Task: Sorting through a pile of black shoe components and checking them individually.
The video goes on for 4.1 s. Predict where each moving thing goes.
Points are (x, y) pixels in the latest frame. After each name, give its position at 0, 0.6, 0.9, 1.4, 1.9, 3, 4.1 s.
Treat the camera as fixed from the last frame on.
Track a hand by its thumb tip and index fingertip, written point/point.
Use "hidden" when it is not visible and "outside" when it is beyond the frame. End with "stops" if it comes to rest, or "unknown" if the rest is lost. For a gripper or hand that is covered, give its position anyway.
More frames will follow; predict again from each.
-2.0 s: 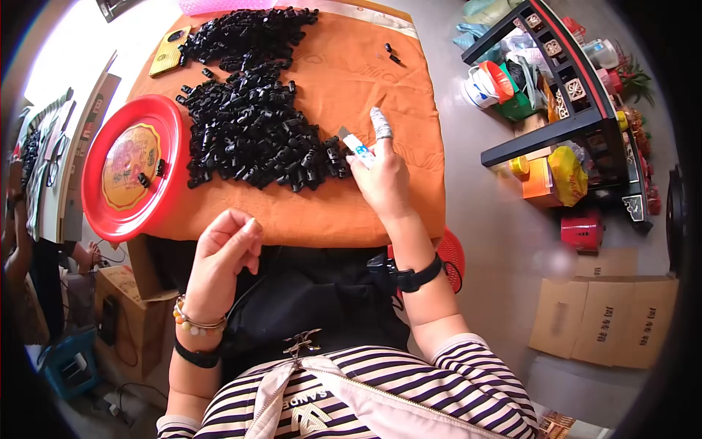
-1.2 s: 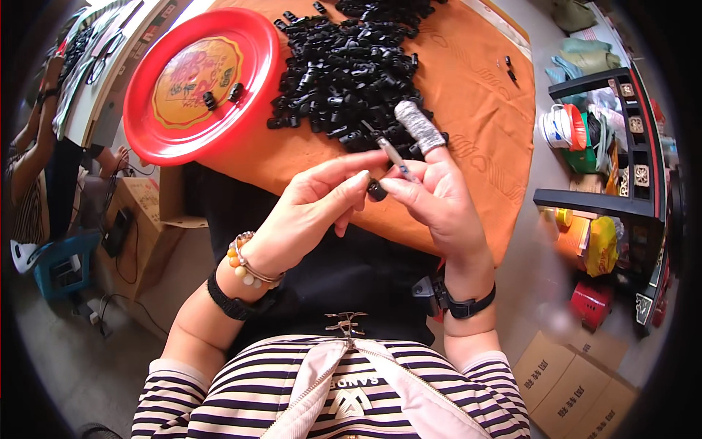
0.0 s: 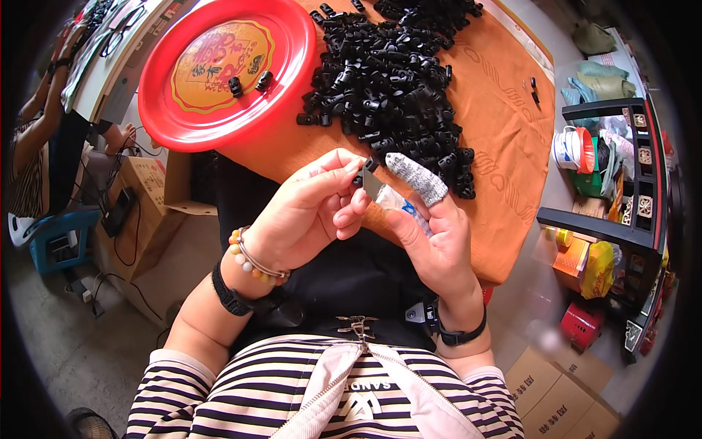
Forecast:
small knife with taped white and blue handle: (393, 201) (384, 199) (386, 200) (386, 209) (386, 206) (408, 136) (377, 199)
small black plastic shoe component: (365, 172) (369, 169) (370, 171) (369, 174) (370, 177) (374, 187) (361, 167)
left hand: (350, 167)/(362, 168) (348, 166)/(366, 165) (348, 168)/(370, 168) (348, 168)/(367, 172) (347, 170)/(366, 172) (356, 177)/(371, 179) (340, 165)/(360, 157)
right hand: (392, 210)/(397, 164) (382, 214)/(391, 166) (384, 216)/(390, 168) (385, 224)/(387, 176) (384, 221)/(388, 172) (393, 162)/(405, 121) (372, 213)/(375, 164)

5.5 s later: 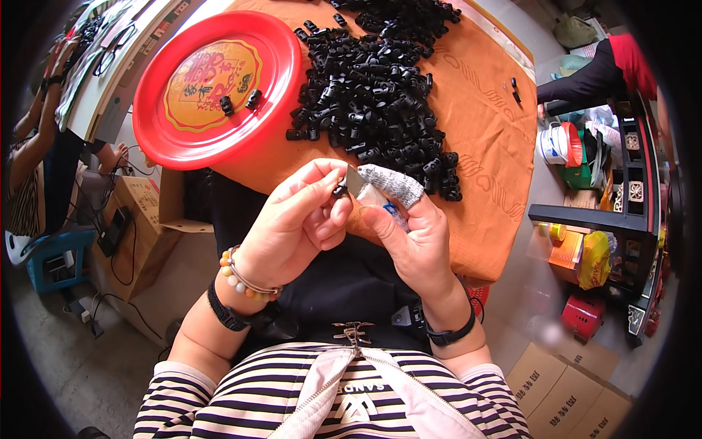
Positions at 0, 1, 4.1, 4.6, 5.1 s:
small knife with taped white and blue handle: (373, 196) (367, 175) (493, 182) (458, 190) (464, 186)
small black plastic shoe component: (341, 189) (345, 199) (242, 111) stops
left hand: (327, 174)/(346, 173) (337, 186)/(351, 181) unknown
right hand: (364, 213)/(369, 172) (368, 195)/(379, 143) (488, 182)/(488, 168) (437, 198)/(473, 162) (449, 198)/(480, 162)

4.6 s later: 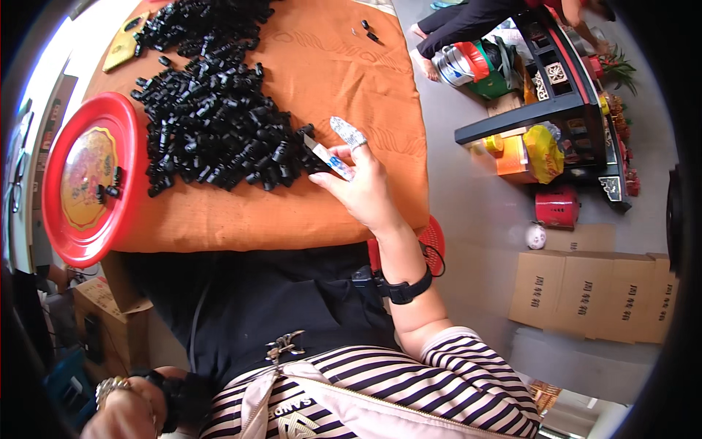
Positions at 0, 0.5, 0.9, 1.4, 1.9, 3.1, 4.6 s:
small knife with taped white and blue handle: (329, 158) (326, 152) (247, 201) (216, 198) (222, 226) (215, 234) (217, 229)
small black plastic shoe component: hidden (313, 163) (238, 215) (194, 219) (194, 215) (187, 221) (185, 234)
right hand: (311, 176)/(333, 123) (314, 173)/(333, 120) (246, 228)/(246, 142) (215, 227)/(221, 136) (224, 242)/(214, 183) (215, 247)/(204, 209) (218, 246)/(206, 208)

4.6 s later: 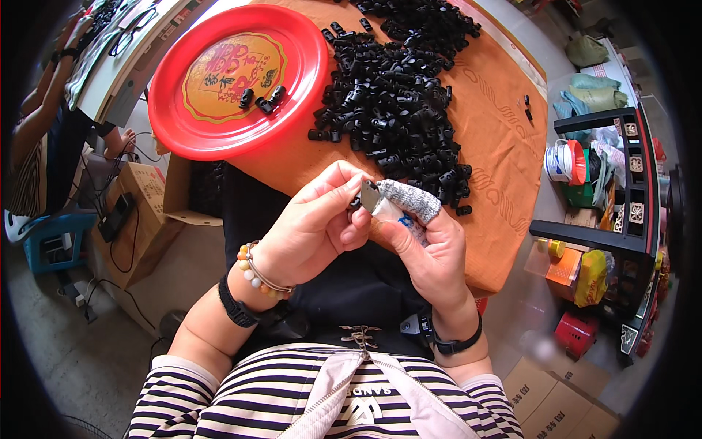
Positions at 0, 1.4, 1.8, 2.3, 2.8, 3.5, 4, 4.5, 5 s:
small knife with taped white and blue handle: (389, 212) (395, 183) (389, 176) (400, 199) (383, 217) (383, 219) (381, 215) (379, 209) (398, 186)
small black plastic shoe component: (360, 198) (368, 198) (364, 206) (360, 190) (358, 189) (361, 187) (360, 185) (356, 181) (358, 190)
left hand: (351, 178)/(363, 185) (358, 182)/(368, 189) (359, 184)/(369, 188) (350, 175)/(359, 182) (347, 175)/(355, 180) (348, 172)/(356, 180) (344, 181)/(354, 178) (342, 179)/(350, 172) (347, 177)/(357, 179)
right hand: (384, 226)/(386, 187) (384, 198)/(391, 156) (375, 188)/(371, 157) (389, 201)/(388, 167) (374, 226)/(377, 187) (373, 226)/(376, 189) (372, 226)/(374, 188) (369, 221)/(371, 182) (391, 197)/(396, 160)

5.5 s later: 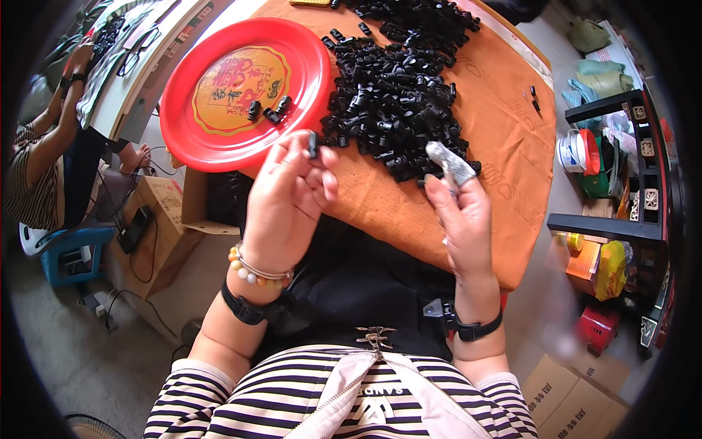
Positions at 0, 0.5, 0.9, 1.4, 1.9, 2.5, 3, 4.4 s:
small knife with taped white and blue handle: (450, 179) (504, 203) (482, 206) (432, 216) (424, 203) (399, 222) stops
small black plastic shoe component: (311, 145) (227, 142) stops
small black plastic shoe component: (476, 206) (476, 206) (481, 212) (411, 215) (381, 202) (381, 199) stops
left hand: (291, 146)/(312, 132) (285, 152)/(303, 138) (363, 197)/(373, 186) (390, 203)/(403, 208) (367, 189)/(379, 189) (368, 193)/(375, 181) (364, 192)/(374, 188) (366, 189)/(375, 188)
right hand: (429, 183)/(434, 152) (483, 202)/(503, 177) (464, 215)/(493, 178) (402, 229)/(433, 177) (418, 228)/(437, 163) (391, 232)/(396, 193) stops

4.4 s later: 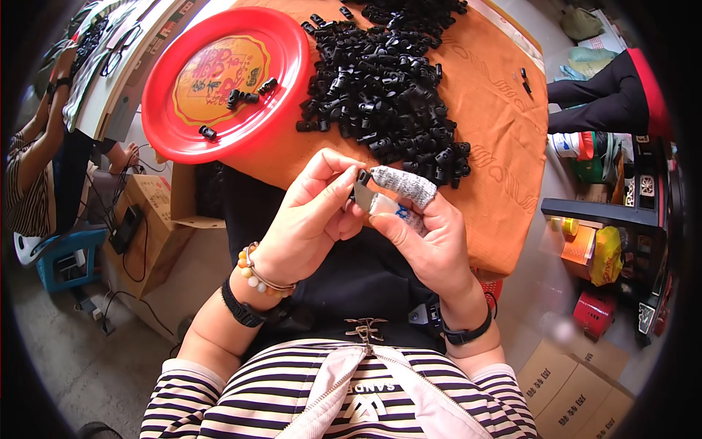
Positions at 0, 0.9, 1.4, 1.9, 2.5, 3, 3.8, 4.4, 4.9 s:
small knife with taped white and blue handle: (385, 206) (404, 179) (401, 149) (434, 151) (481, 173) (477, 176) (401, 185) (371, 206) (371, 208)
small black plastic shoe component: (362, 179) (359, 185) (362, 187) (318, 156) (179, 112) stops
small black plastic shoe component: hidden hidden hidden hidden hidden (459, 170) (345, 180) stops
left hand: (347, 173)/(357, 171) (346, 176)/(361, 173) (349, 179)/(364, 178) (301, 147)/(318, 144) (236, 128)/(257, 105) (342, 175)/(354, 164) (334, 159)/(360, 166) (334, 160)/(345, 168) (336, 163)/(341, 177)
right hand: (381, 216)/(380, 179) (403, 191)/(402, 151) (384, 163)/(394, 123) (418, 162)/(423, 128) (465, 173)/(497, 143) (458, 171)/(483, 143) (394, 210)/(400, 149) (363, 217)/(365, 168) (367, 219)/(367, 175)

